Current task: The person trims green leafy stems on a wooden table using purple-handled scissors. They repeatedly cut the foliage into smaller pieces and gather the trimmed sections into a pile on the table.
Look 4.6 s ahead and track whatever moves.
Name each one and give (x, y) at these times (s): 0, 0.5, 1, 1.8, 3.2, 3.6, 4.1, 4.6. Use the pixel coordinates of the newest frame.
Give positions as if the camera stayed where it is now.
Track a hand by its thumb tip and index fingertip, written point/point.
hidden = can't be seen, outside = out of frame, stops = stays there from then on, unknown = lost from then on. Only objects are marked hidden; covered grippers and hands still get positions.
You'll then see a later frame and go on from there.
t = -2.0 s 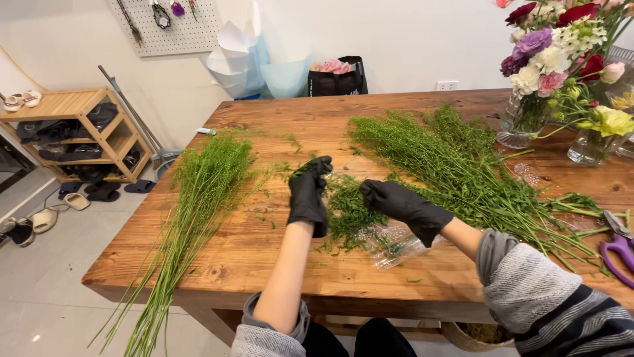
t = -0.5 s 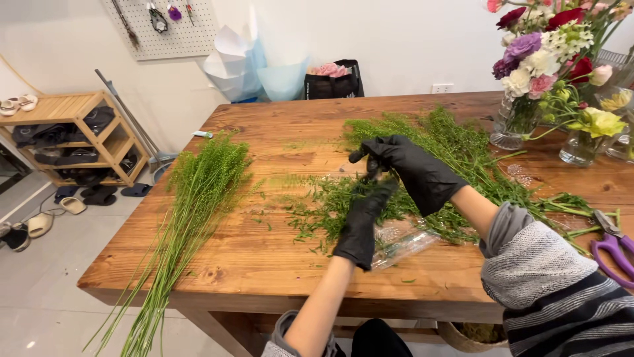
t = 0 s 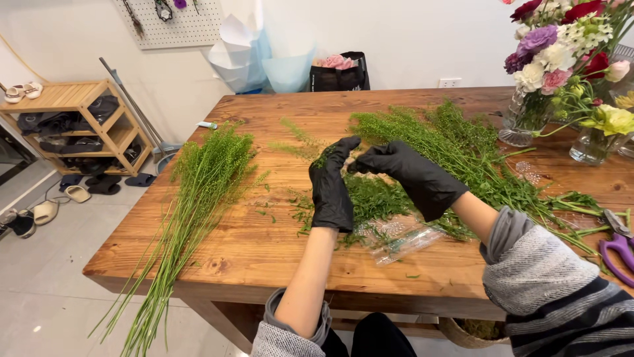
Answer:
green leafy stem: (349, 167) (343, 170) (346, 162) (338, 174) (339, 166) (356, 172) (397, 166) (406, 185)
left hand: (355, 152)/(352, 137) (332, 153)/(328, 134) (343, 153)/(347, 135) (323, 149)/(332, 135) (333, 138)/(339, 142) (305, 126)/(317, 131) (370, 164)/(341, 150) (314, 151)/(324, 166)
right hand: (357, 165)/(362, 170) (396, 169)/(398, 162) (357, 150)/(352, 149) (379, 162)/(383, 169) (366, 184)/(369, 180) (397, 205)/(394, 193) (410, 186)/(410, 190) (420, 205)/(419, 207)

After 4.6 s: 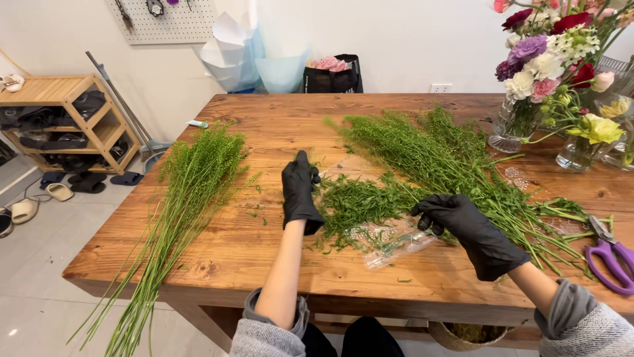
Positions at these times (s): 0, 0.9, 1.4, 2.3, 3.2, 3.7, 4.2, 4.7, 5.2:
green leafy stem: (401, 188) (398, 190) (394, 193) (224, 148) (196, 186) hidden hidden hidden hidden
green leafy stem: hidden hidden hidden hidden hidden (488, 167) (462, 86) (379, 145) (374, 169)
left hand: (310, 152)/(319, 168) (367, 181)/(356, 168) (354, 165)/(347, 155) (249, 122)/(248, 126) (218, 175)/(213, 168) (275, 178)/(274, 173) (333, 175)/(335, 170) (374, 169)/(373, 157) (330, 141)/(330, 122)
right hand: (415, 209)/(415, 211) (416, 209)/(410, 213) (416, 216)/(404, 218) (410, 214)/(404, 212) (486, 149)/(478, 151) (482, 181)/(487, 186) (505, 153)/(512, 147) (457, 186)/(457, 179) (467, 225)/(465, 216)

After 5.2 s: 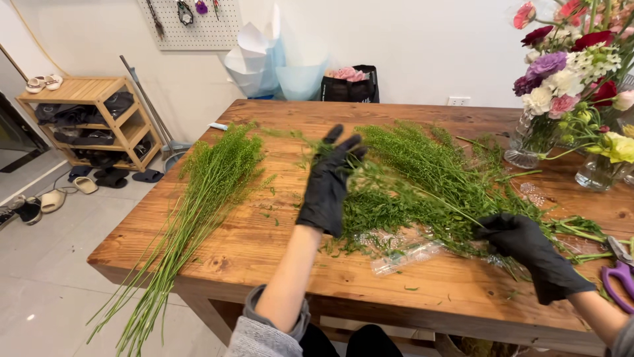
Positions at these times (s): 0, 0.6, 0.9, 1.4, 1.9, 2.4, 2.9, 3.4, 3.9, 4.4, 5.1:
green leafy stem: (386, 177) (345, 172) (334, 169) (335, 172) (340, 169) (334, 175) (338, 172) (342, 172) (346, 171) (338, 170) (328, 179)
left hand: (345, 147)/(345, 129) (331, 155)/(345, 138) (317, 162)/(325, 133) (345, 155)/(345, 127) (340, 148)/(343, 123) (317, 137)/(329, 117) (321, 134)/(333, 115) (323, 143)/(323, 131) (329, 152)/(327, 142) (329, 156)/(333, 147) (333, 158)/(338, 168)
right hand: (478, 237)/(476, 228) (361, 182)/(355, 166) (350, 167)/(348, 161) (348, 169)/(349, 166) (337, 145)/(337, 153) (353, 158)/(350, 157) (341, 168)/(342, 168) (371, 184)/(374, 175) (373, 184)/(374, 172) (345, 163)/(343, 149) (319, 167)/(324, 174)

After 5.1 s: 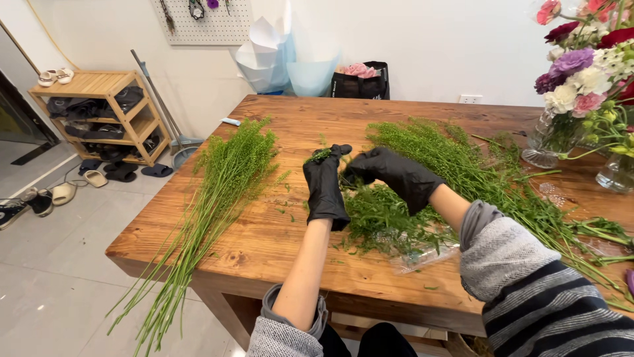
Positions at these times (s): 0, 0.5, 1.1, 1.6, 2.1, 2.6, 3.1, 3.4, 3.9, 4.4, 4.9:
green leafy stem: (349, 177) (356, 176) (361, 177) (358, 171) (355, 173) (351, 167) (344, 167) (366, 174) (393, 179) stops
left hand: (355, 155)/(358, 166) (345, 144)/(351, 157) (353, 149)/(363, 152) (362, 152)/(363, 143) (361, 145)/(365, 144) (356, 128)/(342, 122) (344, 123)/(313, 115) (344, 113)/(305, 108) (396, 157)/(392, 172) (386, 151)/(384, 159) (375, 152)/(376, 143)
right hand: (342, 164)/(346, 172) (369, 178)/(370, 191) (388, 156)/(383, 165) (351, 183)/(358, 173) (353, 176)/(354, 155) (329, 154)/(329, 150) (363, 175)/(370, 146) (413, 216)/(415, 214) (423, 200)/(425, 190) (432, 203)/(436, 196) (437, 208)/(439, 202)

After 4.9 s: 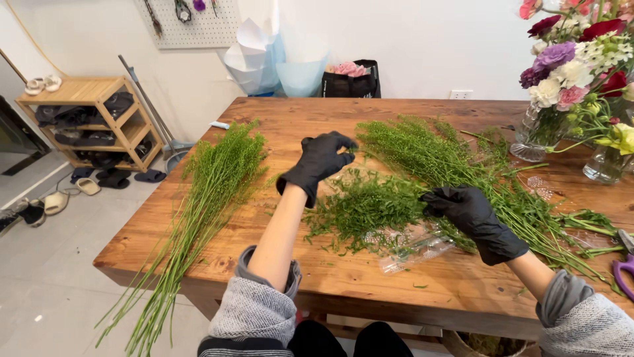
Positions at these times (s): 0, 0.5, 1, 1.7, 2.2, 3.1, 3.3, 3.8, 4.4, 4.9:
green leafy stem: (381, 173) (376, 177) (378, 176) (378, 175) (364, 170) hidden hidden hidden hidden hidden
green leafy stem: hidden hidden hidden hidden hidden (410, 161) (416, 156) (393, 201) (388, 187) (350, 178)
left hand: (361, 151)/(362, 142) (348, 154)/(351, 143) (353, 135)/(346, 133) (372, 152)/(378, 157) (381, 167)/(372, 161) (303, 142)/(301, 144) (362, 174)/(361, 171) (393, 181)/(380, 188) (380, 164)/(367, 169) (339, 140)/(347, 128)
right hand: (425, 205)/(427, 199) (422, 207)/(422, 201) (423, 207)/(423, 201) (404, 185)/(399, 181) (372, 180)/(367, 182) (450, 165)/(446, 169) (444, 165)/(441, 164) (427, 214)/(431, 202) (406, 210)/(409, 209) (390, 184)/(392, 183)

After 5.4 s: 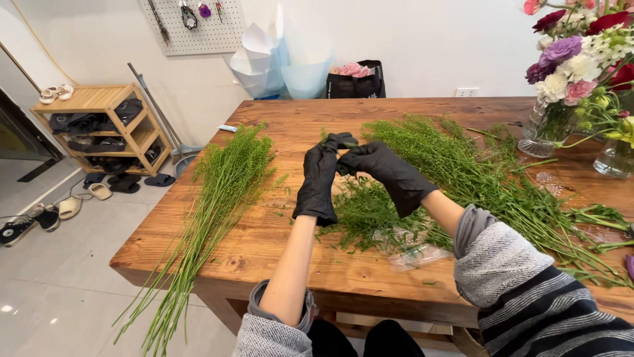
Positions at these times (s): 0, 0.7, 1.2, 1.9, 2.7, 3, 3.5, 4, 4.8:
green leafy stem: (352, 169) (402, 164) (381, 179) (376, 178) (386, 170) (384, 169) (383, 179) (373, 170) (382, 186)
left hand: (354, 130)/(349, 128) (352, 156)/(363, 174) (368, 162)/(364, 157) (355, 154)/(356, 155) (367, 143)/(374, 145) (371, 136)/(380, 139) (374, 132)/(381, 137) (367, 146)/(374, 155) (358, 135)/(373, 142)
right hand: (334, 159)/(333, 158) (398, 154)/(396, 155) (389, 160)/(388, 158) (391, 165)/(384, 169) (402, 160)/(401, 161) (384, 158)/(384, 158) (390, 178)/(391, 183) (366, 161)/(371, 169) (389, 198)/(393, 193)

